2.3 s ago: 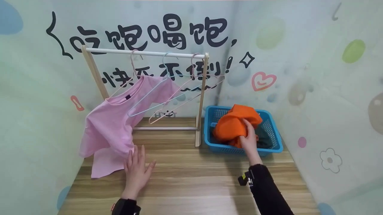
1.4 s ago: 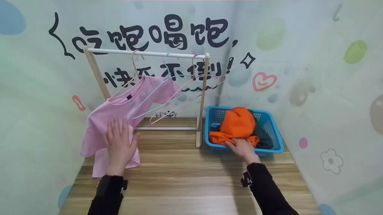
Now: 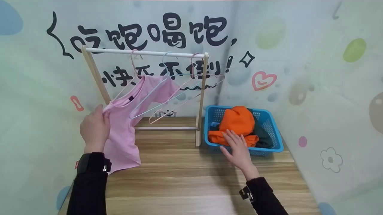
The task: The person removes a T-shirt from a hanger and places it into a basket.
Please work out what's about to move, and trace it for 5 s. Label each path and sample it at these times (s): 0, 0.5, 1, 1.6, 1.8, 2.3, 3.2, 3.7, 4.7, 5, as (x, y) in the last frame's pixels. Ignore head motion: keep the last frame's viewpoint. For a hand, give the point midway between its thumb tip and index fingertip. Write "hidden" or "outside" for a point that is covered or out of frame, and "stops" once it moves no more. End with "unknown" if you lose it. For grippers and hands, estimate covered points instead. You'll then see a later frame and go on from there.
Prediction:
pink T-shirt: (124, 118) (123, 116) (118, 110) (130, 136) (132, 141) (143, 151) (174, 158) (185, 155) (190, 150) (190, 150)
pink hanger: (136, 85) (135, 82) (124, 73) (144, 111) (151, 123) (156, 133) (188, 138) (204, 135) (221, 135) (221, 133)
left hand: (105, 106) (101, 104) (90, 102) (104, 129) (110, 136) (115, 146) (149, 143) (164, 132) (173, 126) (171, 127)
right hand: (221, 135) (210, 142) (206, 140) (201, 139) (200, 137) (199, 136) (231, 146) (239, 142) (231, 128) (232, 127)

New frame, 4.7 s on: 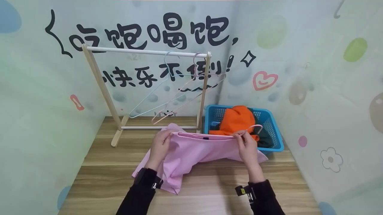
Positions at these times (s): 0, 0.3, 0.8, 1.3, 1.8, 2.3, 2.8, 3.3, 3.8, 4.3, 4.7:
pink T-shirt: (191, 153) (192, 153) (191, 161) stops
pink hanger: (223, 137) (223, 135) (217, 144) (215, 147) (210, 146) (202, 145) (189, 131) (174, 112) (134, 97) (116, 99) (132, 92)
left hand: (174, 128) (173, 130) (180, 134) (180, 146) (172, 145) (158, 144) (145, 140) (132, 130) (103, 128) (88, 134) (99, 124)
right hand: (233, 131) (234, 130) (221, 135) (219, 136) (224, 142) (238, 143) (242, 151) (240, 150) (235, 148) (232, 149) (228, 150)

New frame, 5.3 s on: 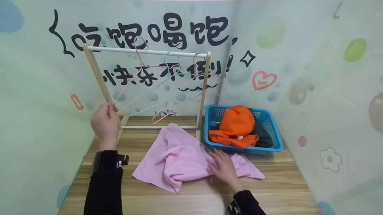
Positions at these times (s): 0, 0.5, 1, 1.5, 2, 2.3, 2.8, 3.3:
pink T-shirt: (187, 160) (187, 160) (186, 161) (185, 161) (185, 159) (187, 157) (218, 121) (237, 117)
pink hanger: (145, 78) (153, 86) stops
left hand: (113, 102) (119, 107) (115, 112) (131, 131) (149, 144) (162, 149) (171, 148) (161, 144)
right hand: (208, 155) (197, 160) (195, 162) (197, 161) (199, 154) (200, 141) (237, 106) (248, 104)

